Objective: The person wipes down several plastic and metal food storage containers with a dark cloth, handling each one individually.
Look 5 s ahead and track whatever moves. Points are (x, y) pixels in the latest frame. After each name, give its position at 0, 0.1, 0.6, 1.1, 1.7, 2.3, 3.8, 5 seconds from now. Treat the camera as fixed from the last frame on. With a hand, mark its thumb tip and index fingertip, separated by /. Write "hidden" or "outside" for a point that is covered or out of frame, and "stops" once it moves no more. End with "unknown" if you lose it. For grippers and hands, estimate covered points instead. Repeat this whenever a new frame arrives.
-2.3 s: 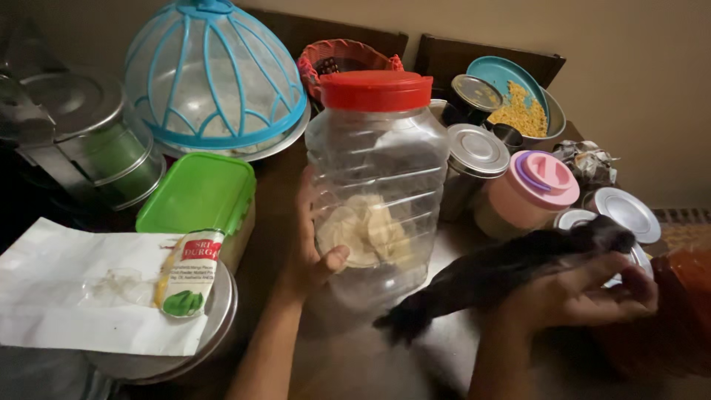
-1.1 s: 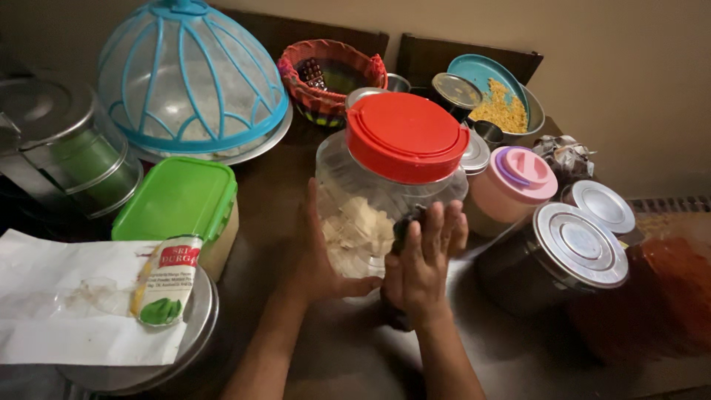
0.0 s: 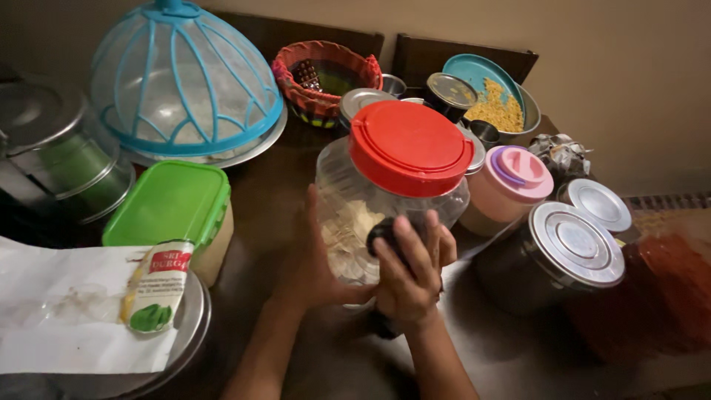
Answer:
clear plastic snack jar with red lid: (389, 200) (391, 200) (387, 199) (372, 191) (368, 189) (351, 187) (347, 188) (346, 171)
dark cloth: (384, 267) (393, 274) (409, 277) (405, 276) (395, 279) (387, 275) (400, 280) (380, 244)
left hand: (378, 288)/(308, 188) (378, 290)/(309, 189) (383, 292)/(311, 190) (345, 260)/(295, 185) (354, 273)/(291, 179) (337, 262)/(277, 175) (327, 251)/(279, 174) (349, 250)/(289, 183)
right hand: (385, 256)/(377, 238) (401, 252)/(396, 232) (431, 245)/(469, 198) (360, 267)/(391, 232) (345, 282)/(355, 243) (385, 245)/(422, 203) (341, 274)/(368, 228) (353, 254)/(380, 212)

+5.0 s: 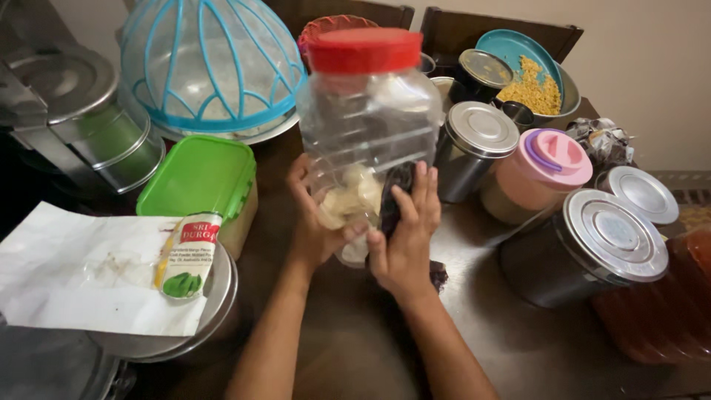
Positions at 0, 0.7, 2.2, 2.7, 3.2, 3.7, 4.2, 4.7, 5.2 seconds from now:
clear plastic snack jar with red lid: (364, 144) (350, 136) (357, 146) (356, 156) (364, 154) (367, 158) (362, 147) (364, 150) (406, 174)
dark cloth: (398, 217) (392, 232) (392, 262) (365, 251) (374, 258) (401, 249) (362, 238) (389, 265) (421, 260)
left hand: (367, 223)/(308, 157) (352, 214)/(292, 151) (307, 204)/(294, 151) (322, 220)/(280, 150) (337, 225)/(294, 152) (343, 232)/(295, 153) (338, 226)/(290, 150) (338, 227)/(295, 157) (374, 261)/(330, 166)
right hand: (371, 226)/(399, 185) (349, 235)/(368, 187) (408, 225)/(411, 185) (365, 253)/(358, 218) (379, 225)/(365, 191) (413, 198)/(450, 156) (351, 235)/(353, 189) (403, 208)/(424, 166) (446, 210)/(482, 169)

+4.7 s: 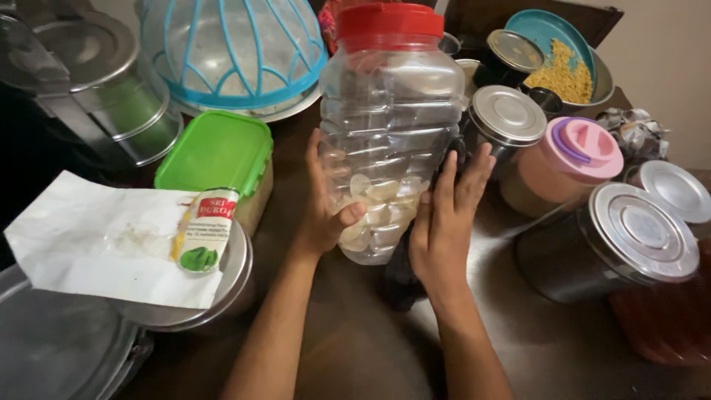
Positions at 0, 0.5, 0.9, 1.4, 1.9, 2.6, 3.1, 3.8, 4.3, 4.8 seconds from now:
clear plastic snack jar with red lid: (389, 131) (431, 159) (415, 149) (380, 131) (377, 130) (361, 129) (357, 131) (360, 130) (357, 129) (368, 151)
dark cloth: (409, 250) (442, 247) (400, 254) (400, 249) (408, 250) (390, 268) (395, 265) (405, 274) (404, 267) (411, 260)
left hand: (359, 210)/(316, 135) (394, 246)/(352, 146) (381, 232)/(340, 142) (353, 196)/(315, 131) (353, 193)/(311, 135) (332, 181)/(296, 136) (333, 179)/(296, 138) (333, 180)/(299, 137) (328, 175)/(298, 139) (329, 173)/(311, 160)
right hand: (426, 194)/(452, 151) (472, 198)/(515, 156) (405, 216)/(408, 171) (384, 217)/(378, 173) (416, 200)/(420, 156) (387, 230)/(370, 217) (401, 218)/(390, 203) (387, 224)/(397, 225) (412, 215)/(414, 194) (343, 249)/(334, 223)

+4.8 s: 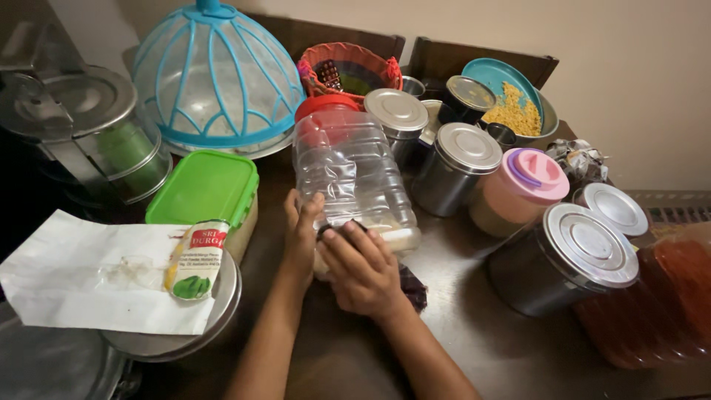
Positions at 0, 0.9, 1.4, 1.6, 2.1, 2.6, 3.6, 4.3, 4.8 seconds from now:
clear plastic snack jar with red lid: (350, 180) (363, 190) (357, 195) (344, 195) (350, 189) (345, 190) (351, 196) stops
dark cloth: (391, 276) (392, 281) (393, 281) (386, 268) (360, 237) (371, 275) (390, 277) (399, 278) (424, 268)
left hand: (314, 200)/(297, 190) (349, 208)/(300, 191) (304, 188)/(340, 178) (283, 188)/(340, 177) (285, 191)/(324, 181) (291, 188)/(334, 177) (290, 186)/(337, 176) (298, 189)/(331, 176) (318, 201)/(309, 191)
right hand: (328, 268)/(320, 244) (435, 248)/(446, 216) (429, 235)/(438, 217) (390, 240)/(406, 210) (329, 268)/(321, 240) (378, 236)/(395, 196) (436, 230)/(445, 199) (449, 231)/(455, 209) (489, 230)/(503, 211)

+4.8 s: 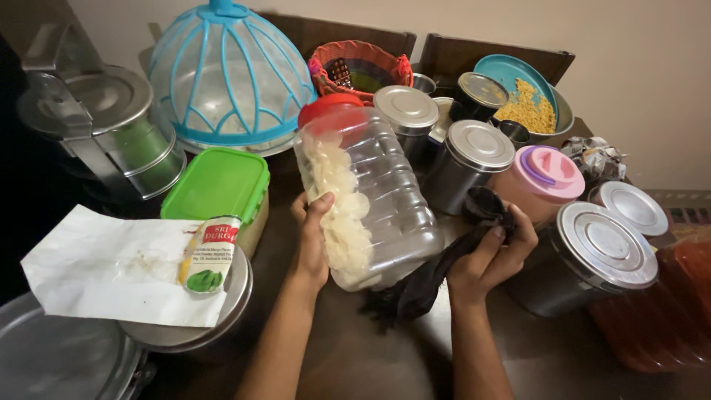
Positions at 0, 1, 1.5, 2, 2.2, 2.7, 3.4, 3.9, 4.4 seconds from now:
clear plastic snack jar with red lid: (361, 194) (356, 171) (357, 165) (366, 168) (369, 171) (380, 167) (430, 174) (497, 196) (517, 195)
dark cloth: (433, 267) (426, 266) (383, 221) (382, 219) (400, 258) (415, 267) (421, 272) (465, 289) (433, 282)
left hand: (326, 200)/(318, 190) (344, 215)/(297, 169) (353, 225)/(301, 167) (353, 225)/(306, 167) (363, 232)/(315, 169) (329, 200)/(319, 165) (376, 225)/(362, 190) (429, 269)/(430, 229) (394, 223)/(390, 199)
right hand: (500, 228)/(514, 208) (484, 218)/(505, 202) (364, 239)/(378, 194) (376, 248)/(362, 204) (410, 226)/(406, 184) (451, 209)/(453, 185) (436, 228)/(475, 209) (489, 244)/(559, 247) (451, 253)/(479, 248)

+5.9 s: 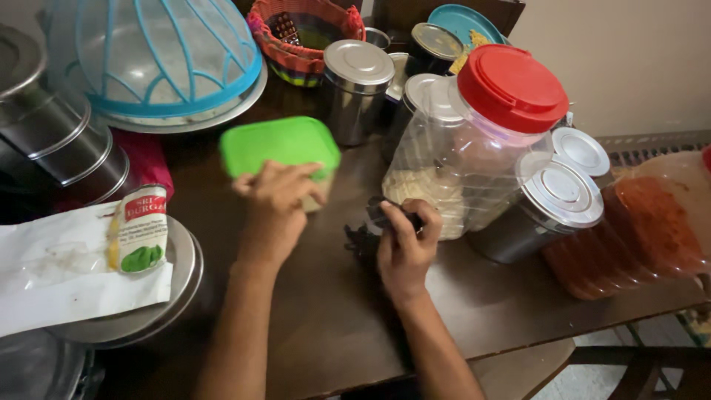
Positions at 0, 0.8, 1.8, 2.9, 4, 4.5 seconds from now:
dark cloth: (375, 231) (425, 242) (332, 175) (368, 159) (356, 188) (341, 182)
plastic box with green lid: (282, 158) (350, 210) (352, 219) (342, 204) (351, 186) (352, 193)
left hand: (300, 194)/(319, 200) (287, 191)/(327, 165) (286, 196)/(333, 201) (284, 184)/(342, 178) (293, 190)/(325, 165) (274, 176)/(328, 168)
right hand: (393, 226)/(387, 204) (461, 224)/(480, 230) (327, 242)/(326, 176) (363, 192)/(378, 149) (326, 236)/(304, 196) (335, 210)/(342, 186)

